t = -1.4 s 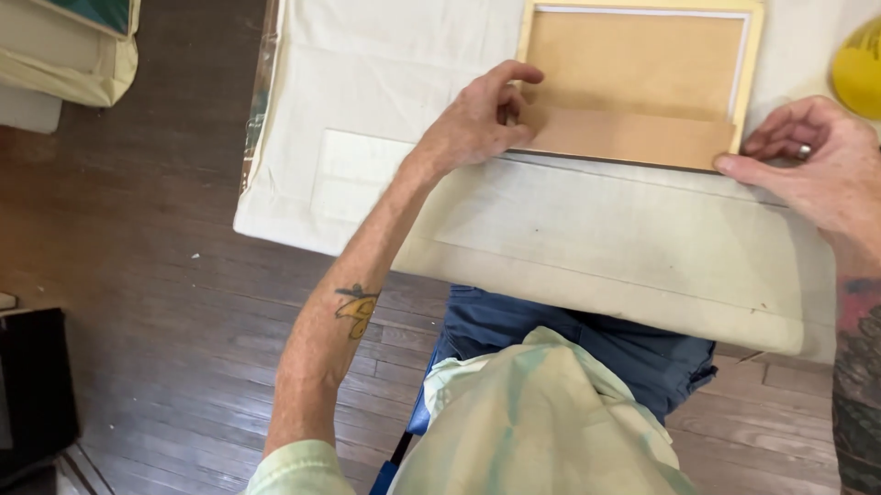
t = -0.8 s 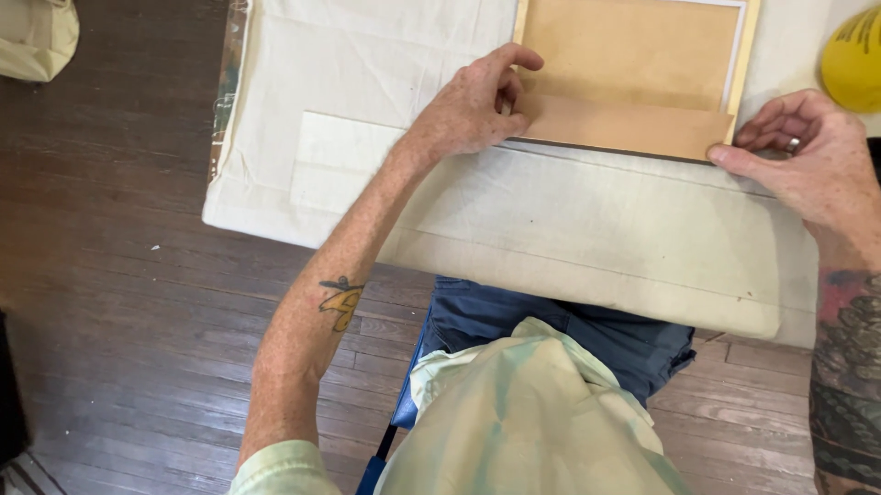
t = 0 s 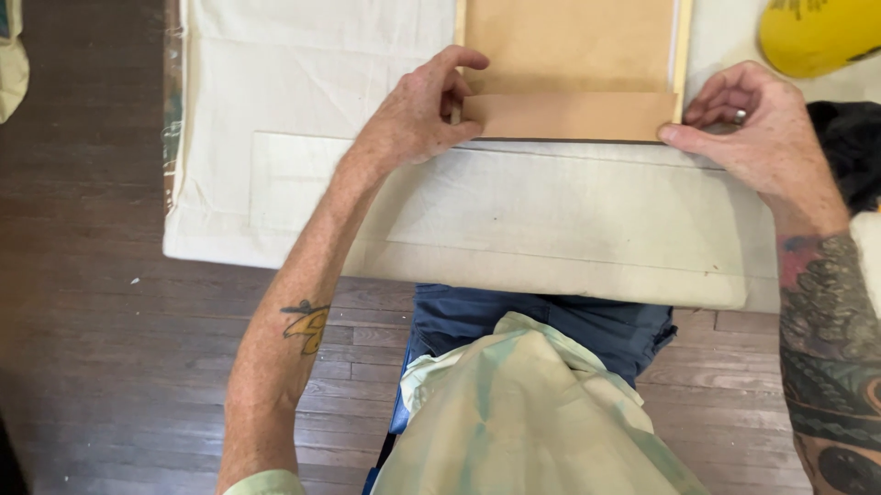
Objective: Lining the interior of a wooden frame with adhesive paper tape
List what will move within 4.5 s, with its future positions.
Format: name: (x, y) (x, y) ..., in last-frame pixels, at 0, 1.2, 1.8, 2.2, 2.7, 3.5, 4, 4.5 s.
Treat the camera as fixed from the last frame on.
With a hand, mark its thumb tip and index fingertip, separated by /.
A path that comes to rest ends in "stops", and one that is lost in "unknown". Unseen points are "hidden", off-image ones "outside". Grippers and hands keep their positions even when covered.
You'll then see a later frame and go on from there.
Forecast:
left hand: (470, 129)/(484, 71) (468, 127)/(484, 72) (459, 138)/(458, 79) (515, 196)/(488, 133) (488, 183)/(486, 130) (560, 275)/(561, 223) (764, 370)/(856, 208) (669, 375)/(721, 325)
right hand: (662, 135)/(699, 103) (658, 134)/(694, 106) (665, 137)/(692, 124) (547, 191)/(542, 163) (528, 187)/(511, 156) (728, 197)/(711, 150) (686, 384)/(694, 349) (833, 228)/(868, 111)

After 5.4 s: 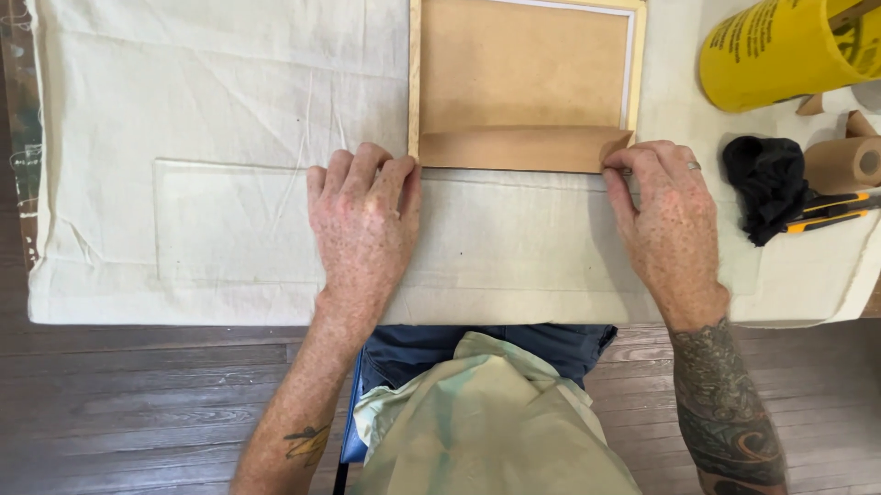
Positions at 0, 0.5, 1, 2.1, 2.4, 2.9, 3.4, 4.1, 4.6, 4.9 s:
strip of brown paper tape: (524, 148) (516, 148) (514, 156) (532, 152) (534, 151) (532, 149) (530, 148) (572, 140) (529, 151) (534, 150)
left hand: (412, 171)/(412, 168) (412, 169)/(410, 174) (407, 165)/(406, 177) (412, 174)/(411, 180) (414, 170)/(412, 174) (435, 165)/(423, 166) (433, 161)/(419, 169) (429, 172)/(419, 147) (440, 161)/(427, 163) (435, 163)/(428, 161)
right hand: (608, 173)/(612, 165) (530, 176)/(528, 164) (454, 171)/(451, 159) (506, 176)/(514, 168) (604, 185)/(619, 169) (605, 189)/(616, 167) (556, 181)/(557, 161) (473, 187)/(469, 159) (562, 195)/(566, 173) (611, 184)/(616, 164)

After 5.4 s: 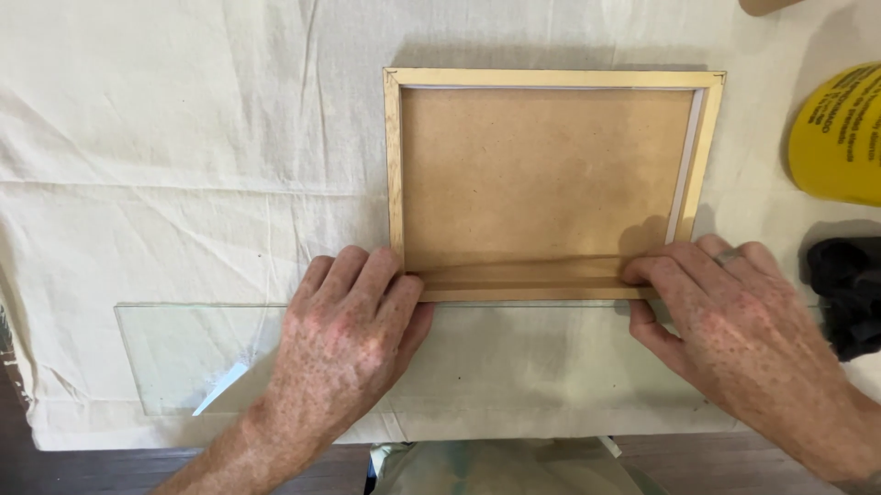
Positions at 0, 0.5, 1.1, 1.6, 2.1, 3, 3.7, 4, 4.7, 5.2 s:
strip of brown paper tape: (537, 279) (601, 282) (599, 284) (597, 276) (546, 280) (508, 279) stops
black cloth: (848, 289) (848, 289) (848, 289) (848, 289) (848, 289) (606, 253) (438, 228) (430, 232) (639, 212) (660, 173)
left hand: (420, 283)/(397, 304) (415, 282)/(394, 316) (415, 292)/(397, 274) (426, 299)/(411, 288) (419, 286)/(403, 303) (492, 355)/(464, 291) (508, 349)/(454, 284) stops
right hand: (633, 295)/(635, 273) (476, 304)/(472, 291) (464, 316)/(460, 282) (458, 308)/(463, 278) (636, 310)/(666, 278) (635, 288)/(592, 268) (408, 249)/(391, 250) (409, 261)/(383, 256) (672, 281)/(591, 289) (701, 244)/(614, 241)

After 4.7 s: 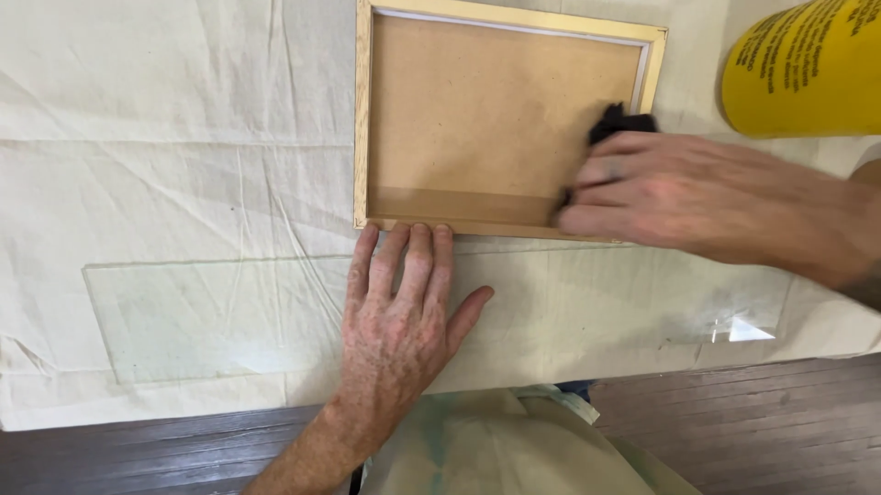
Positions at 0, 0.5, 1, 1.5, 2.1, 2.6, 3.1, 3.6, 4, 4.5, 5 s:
black cloth: (608, 151) (626, 120) (619, 148) (634, 119) (632, 128) (640, 128) (598, 226) (392, 199) (497, 226) (387, 333) (688, 326)
left hand: (492, 281)/(440, 227) (489, 285)/(440, 232) (489, 279)/(438, 231) (502, 290)/(442, 233) (504, 299)/(444, 233) (501, 288)/(442, 232) (505, 295)/(440, 229) (508, 306)/(438, 222) (464, 300)/(427, 237) (436, 84)/outside (432, 102)/outside
right hand: (641, 206)/(568, 218) (666, 178)/(587, 181) (602, 223)/(576, 207) (598, 192)/(557, 199) (673, 127)/(577, 121) (602, 217)/(584, 218) (615, 207)/(579, 204) (424, 201)/(394, 198) (520, 201)/(479, 195) (389, 215)/(360, 209) (615, 255)/(594, 244)

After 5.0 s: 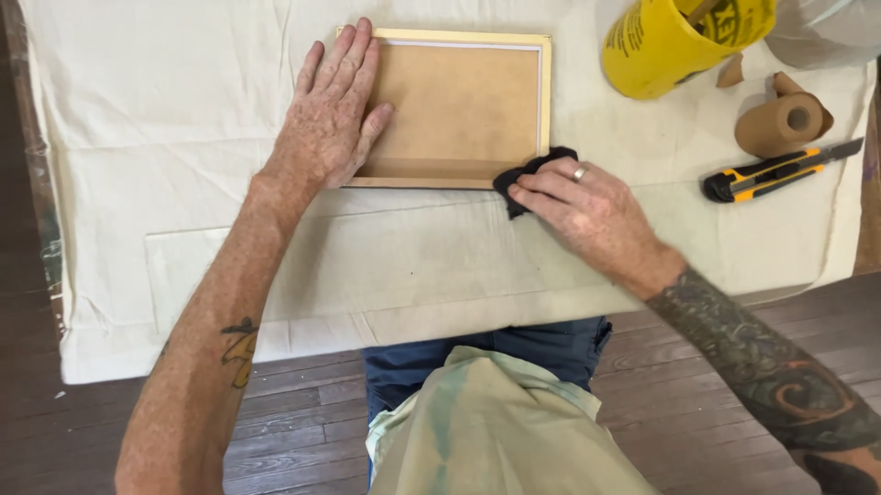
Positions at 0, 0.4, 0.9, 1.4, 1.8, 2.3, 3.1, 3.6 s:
wooden frame with brown backing: (443, 110) (443, 110) (441, 116) (447, 95) (453, 92) (502, 39) (610, 34) (549, 42)
strip of brown paper tape: (440, 173) (440, 173) (442, 180) (443, 163) (460, 160) (376, 102) (397, 60) (402, 48)
black cloth: (530, 179) (705, 147) (744, 226) (744, 226) (744, 226) (744, 226) hidden hidden
left hand: (386, 107)/(376, 41) (399, 119)/(397, 108) (464, 203)/(457, 199) (492, 226)/(442, 152) (498, 226)/(446, 152) (466, 170)/(399, 112) (484, 211)/(357, 80) (455, 181)/(362, 64)
right hand: (531, 196)/(513, 189) (647, 172)/(647, 129) (425, 45)/outside (649, 158)/(565, 67) (702, 142)/(612, 47) (741, 249)/(755, 53) unknown

